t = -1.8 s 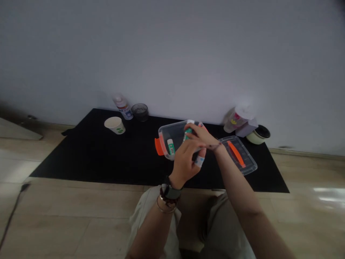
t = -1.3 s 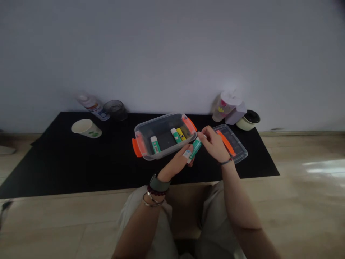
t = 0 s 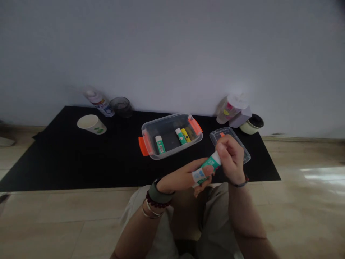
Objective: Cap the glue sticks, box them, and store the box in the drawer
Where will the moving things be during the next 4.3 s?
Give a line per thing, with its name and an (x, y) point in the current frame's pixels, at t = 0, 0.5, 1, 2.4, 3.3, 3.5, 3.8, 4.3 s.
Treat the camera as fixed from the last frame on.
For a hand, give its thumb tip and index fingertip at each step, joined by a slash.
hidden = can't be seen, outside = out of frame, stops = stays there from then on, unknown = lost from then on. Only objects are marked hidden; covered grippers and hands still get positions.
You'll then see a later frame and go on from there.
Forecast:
green glue stick: (209, 168) (206, 167) (189, 152) hidden (188, 143) stops
green glue stick: (181, 137) (181, 137) (181, 137) hidden (196, 154) (198, 154) (200, 162) (196, 176)
white glue stick cap: (218, 155) (215, 155) (214, 145) (211, 140) stops
white glue stick cap: (178, 131) (178, 131) (178, 131) hidden hidden hidden (206, 150) (242, 139)
left hand: (214, 167)/(212, 174) (210, 163)/(210, 173) (193, 155)/(191, 151) (184, 146)/(185, 140) (199, 149)/(198, 152) (206, 156)/(200, 160) (208, 152)/(207, 163) (201, 169)/(197, 171)
right hand: (218, 144)/(218, 154) (226, 138)/(224, 150) (211, 144)/(212, 144) unknown

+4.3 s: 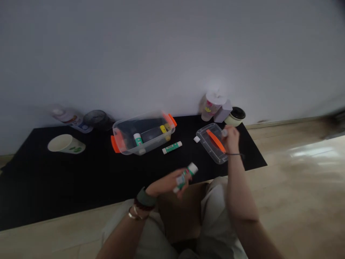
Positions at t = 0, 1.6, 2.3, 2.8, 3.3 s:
green glue stick: (185, 178) (179, 157) stops
yellow glue stick: (164, 131) (153, 119) (185, 155) (177, 155) (174, 154)
white glue stick cap: (225, 133) (192, 144) stops
yellow glue stick cap: (162, 127) (151, 111) hidden hidden (198, 145)
left hand: (189, 170)/(186, 172) (169, 147)/(170, 142) (188, 154)/(187, 162) (180, 156)/(180, 160) (173, 158)/(172, 154)
right hand: (223, 124)/(223, 131) (152, 121)/(149, 110) (182, 149)/(184, 148) (206, 141)/(210, 140) (196, 143)/(197, 141)

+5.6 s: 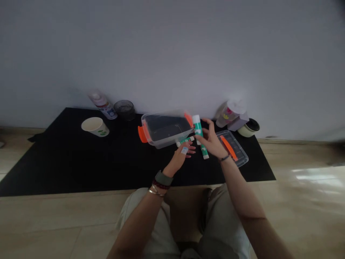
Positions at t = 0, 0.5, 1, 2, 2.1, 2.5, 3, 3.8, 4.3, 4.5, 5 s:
green glue stick: (198, 129) (195, 154) (198, 184) (194, 154) (193, 154) (204, 148) (197, 149) stops
white glue stick cap: (196, 119) (198, 145) (198, 143) (198, 138) (200, 138) stops
left hand: (189, 143)/(194, 145) (202, 154)/(199, 155) (202, 167)/(201, 185) (198, 155)/(194, 156) (198, 153)/(196, 156) (202, 160)/(201, 154) (192, 158)/(194, 151) (185, 152)/(187, 146) (190, 169)/(187, 164) (187, 205)/(181, 205) (166, 136)/(173, 160)
right hand: (195, 135)/(198, 121) (202, 144)/(198, 144) unknown

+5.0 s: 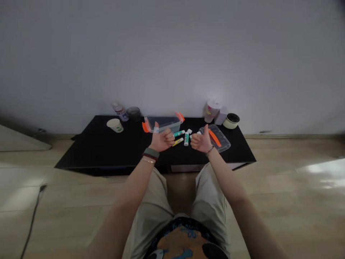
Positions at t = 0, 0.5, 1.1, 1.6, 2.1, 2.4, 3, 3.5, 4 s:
green glue stick: (193, 140) (193, 140) (193, 140) (193, 140) (194, 140) (179, 137) (177, 136) (180, 139) (180, 143)
white glue stick cap: (195, 136) (195, 136) (195, 136) (195, 136) (195, 136) (195, 136) (193, 135) (185, 131) hidden
left hand: (156, 122)/(161, 137) (161, 134)/(164, 146) (166, 134)/(169, 145) (177, 131)/(175, 140) (177, 129)/(178, 138) (182, 133)/(183, 136) (183, 135)/(181, 139) (184, 136)/(183, 142) (183, 136)/(184, 147)
right hand: (206, 124)/(200, 139) (201, 134)/(198, 147) (195, 133)/(196, 144) (193, 138)/(196, 140) (192, 142)/(197, 145) (181, 138)/(183, 142) (191, 137)/(193, 135) (185, 130)/(188, 132) (183, 135)/(184, 141)

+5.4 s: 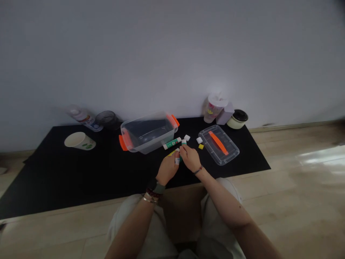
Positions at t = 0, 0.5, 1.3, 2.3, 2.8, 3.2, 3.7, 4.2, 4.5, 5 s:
green glue stick: (178, 155) (179, 156) (181, 152) (147, 127) (146, 133) (145, 137) (143, 142) stops
green glue stick: (184, 145) (184, 145) (184, 145) (184, 145) (184, 145) (184, 145) (184, 145) (186, 149) (188, 149) (174, 150)
white glue stick cap: hidden hidden hidden (147, 118) (145, 124) (143, 129) (141, 136) stops
left hand: (182, 154)/(181, 159) (178, 151)/(178, 160) (180, 155)/(179, 152) (148, 126)/(145, 123) (150, 140)/(148, 136) unknown
right hand: (181, 148)/(181, 153) (188, 143)/(188, 150) (188, 141)/(188, 148) (191, 137)/(183, 143) (186, 140)/(182, 145) (185, 141)/(182, 146) (187, 146)/(189, 143) (184, 154)/(188, 146) (185, 153)/(189, 145) (188, 140)/(186, 136)

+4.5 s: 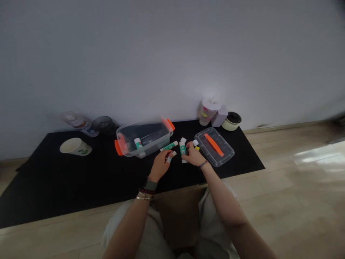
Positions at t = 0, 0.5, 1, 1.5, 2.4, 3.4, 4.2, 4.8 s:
green glue stick: (183, 152) (170, 153) (167, 154) (168, 154) (170, 159) (172, 160) stops
white glue stick cap: (183, 140) (183, 140) (182, 139) (181, 138) (176, 148) (177, 152) hidden hidden
left hand: (172, 154)/(174, 153) (173, 151)/(174, 151) (172, 151)/(172, 153) (173, 151)/(173, 153) (174, 153)/(176, 153) (178, 158)/(178, 160) stops
right hand: (181, 156)/(185, 148) (183, 143)/(181, 139) (184, 147)/(181, 142) (181, 138)/(182, 135) (176, 150)/(176, 146) (176, 145)/(178, 154) (175, 150)/(176, 153) (175, 149)/(179, 154)

